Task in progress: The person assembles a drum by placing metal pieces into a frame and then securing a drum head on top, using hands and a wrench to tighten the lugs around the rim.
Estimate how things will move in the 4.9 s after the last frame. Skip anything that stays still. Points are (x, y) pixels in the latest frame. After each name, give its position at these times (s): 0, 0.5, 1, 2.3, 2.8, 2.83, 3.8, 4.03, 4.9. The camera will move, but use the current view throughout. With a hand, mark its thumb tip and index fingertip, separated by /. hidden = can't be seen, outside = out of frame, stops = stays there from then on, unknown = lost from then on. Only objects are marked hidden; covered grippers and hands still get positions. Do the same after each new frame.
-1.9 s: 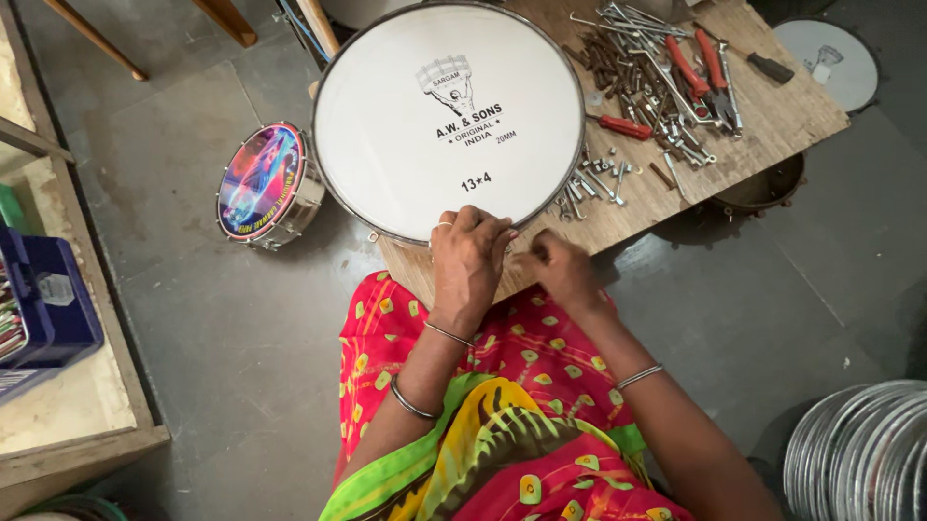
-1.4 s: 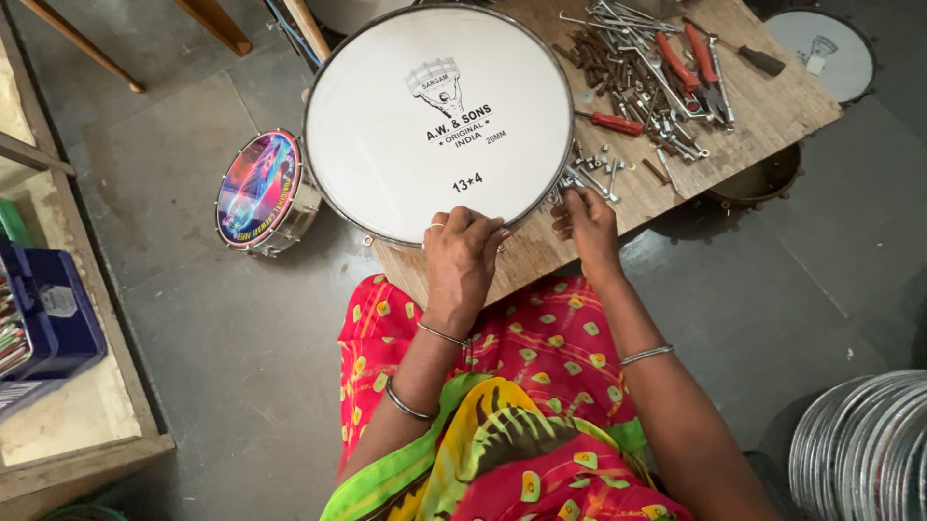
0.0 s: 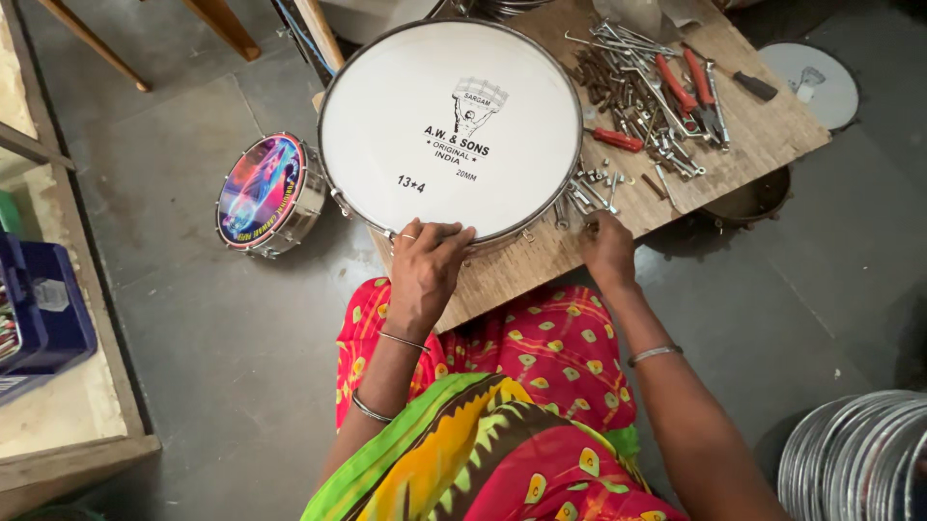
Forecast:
silver tension bolt: (591, 217) (559, 234) (466, 249) (471, 263) (471, 260) (472, 260) (475, 255) (479, 259) (478, 248)
left hand: (463, 249)/(470, 231) (460, 248)/(466, 229) (454, 251)/(461, 239) (456, 258)/(461, 238) (475, 273)/(461, 257) (476, 272)/(460, 257) (473, 258)/(472, 234) (476, 256)/(474, 235) (479, 242)/(477, 222)
right hand: (586, 226)/(587, 218) (577, 229)/(575, 213) (485, 252)/(484, 240) (475, 276)/(476, 260) (476, 270)/(479, 266) (476, 270)/(479, 266) (474, 263)/(472, 265) (488, 278)/(484, 260) (619, 191)/(622, 179)

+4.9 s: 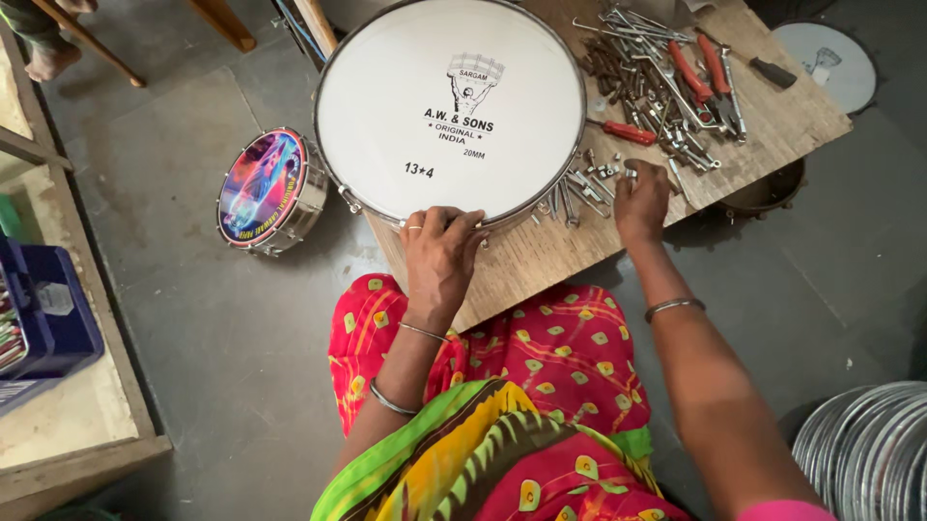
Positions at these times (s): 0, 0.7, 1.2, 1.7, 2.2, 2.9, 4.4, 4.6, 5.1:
bunch of silver bolts: (591, 184) (591, 154) (589, 158) (622, 130) (462, 124) (459, 131) stops
small steel wrench: (568, 207) (568, 207) (568, 207) (568, 207) hidden hidden (594, 196) (584, 192) (584, 192)
right hand: (625, 178)/(629, 166) (556, 186)/(573, 164) (593, 178)/(593, 167) (624, 145)/(630, 131) (477, 131)/(466, 109) (565, 132)/(562, 124) (616, 200)/(591, 172) (614, 190)/(601, 176) (610, 193)/(612, 175)

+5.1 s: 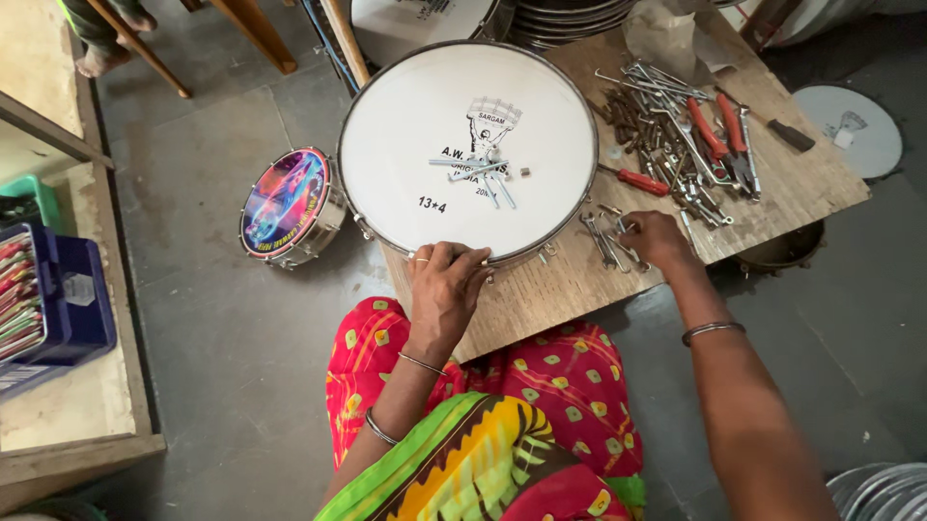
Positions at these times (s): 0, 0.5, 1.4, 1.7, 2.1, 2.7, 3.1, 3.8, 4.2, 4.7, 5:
small bunch of silver bolts: (620, 227) (537, 135) (484, 171) stops
silver tension bolt: hidden (623, 244) (623, 244) (621, 246) (626, 247) (626, 247) (598, 153) (504, 187) stops
silver tension bolt: hidden hidden hidden hidden hidden hidden (571, 236) (571, 236) (574, 230) (539, 259) (557, 260)
right hand: (621, 240)/(625, 223) (540, 159)/(542, 139) (636, 255)/(622, 234) (624, 266)/(624, 246) (623, 263)/(632, 256) (634, 263)/(634, 261) (599, 159)/(599, 148) (632, 207)/(632, 203) (584, 233)/(577, 225) (545, 258)/(539, 240) (560, 278)/(569, 275)

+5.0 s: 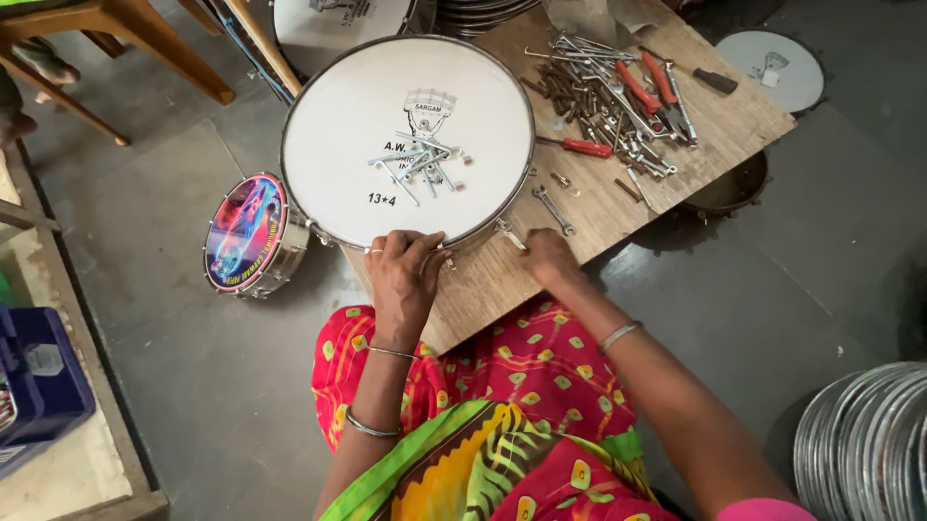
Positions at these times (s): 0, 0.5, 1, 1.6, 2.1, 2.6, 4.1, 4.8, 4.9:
silver tension bolt: (514, 240) (488, 150) hidden hidden hidden hidden hidden hidden hidden
right hand: (523, 258)/(532, 254) (509, 172)/(515, 171) (508, 235)/(499, 223) (479, 264)/(473, 264) (480, 257)/(475, 258) (480, 252)/(469, 256) (483, 246)/(474, 249) (479, 257)/(472, 256) (480, 257)/(473, 256)

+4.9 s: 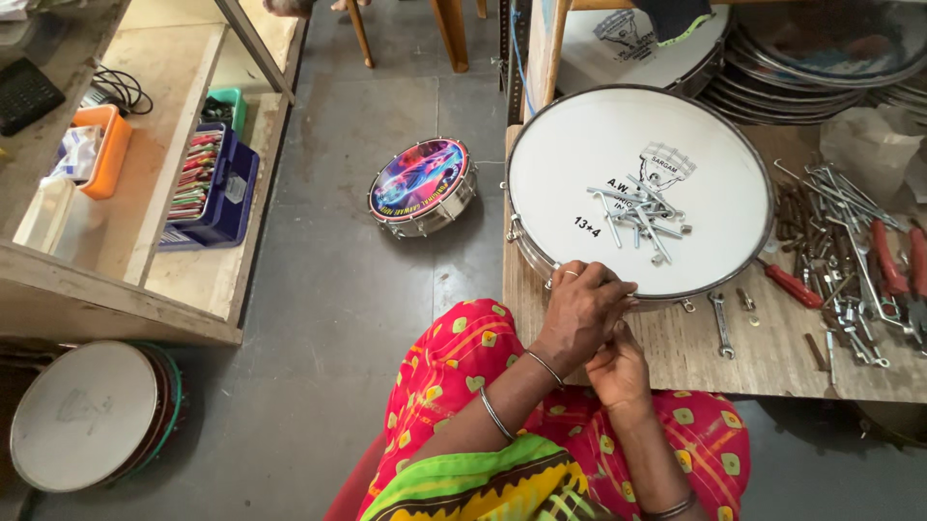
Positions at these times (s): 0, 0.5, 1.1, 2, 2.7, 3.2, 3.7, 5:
left hand: (631, 302)/(633, 287) (631, 304)/(633, 290) (633, 305)/(633, 290) (555, 266)/(556, 236) (13, 112)/(7, 136) (338, 42)/(323, 41) (634, 319)/(641, 298) (541, 301)/(535, 258)
right hand: (621, 323)/(614, 317) (620, 325)/(616, 320) (623, 323)/(611, 316) (626, 317)/(615, 316) (624, 315)/(611, 316) (629, 322)/(618, 323) (629, 322)/(620, 323) (639, 331)/(630, 328)

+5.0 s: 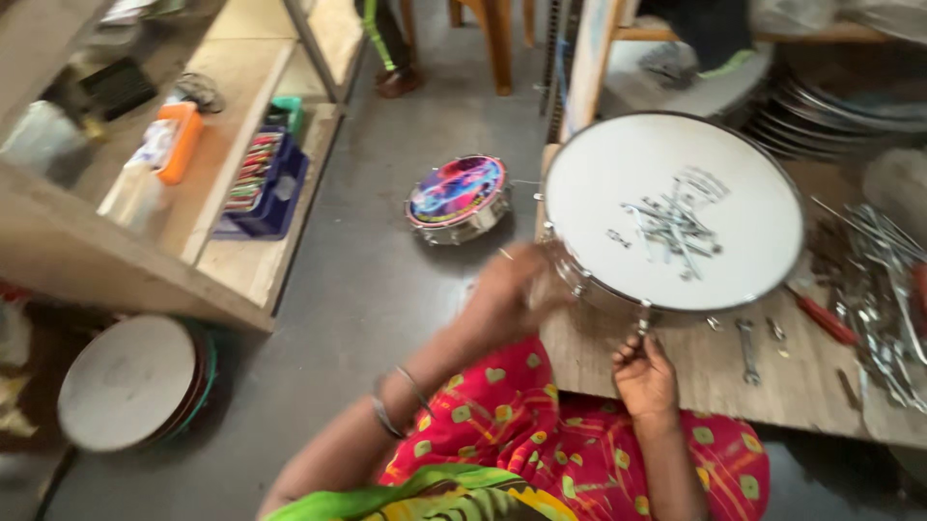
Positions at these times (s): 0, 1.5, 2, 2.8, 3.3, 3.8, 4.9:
left hand: (558, 287)/(554, 245) (648, 303)/(643, 292) (653, 305)/(647, 295) (656, 305)/(647, 296) (657, 308)/(652, 296) stops
right hand: (650, 337)/(642, 333) (633, 327)/(620, 315) (638, 327)/(627, 321) (627, 327)/(634, 324) (638, 331)/(625, 330) stops

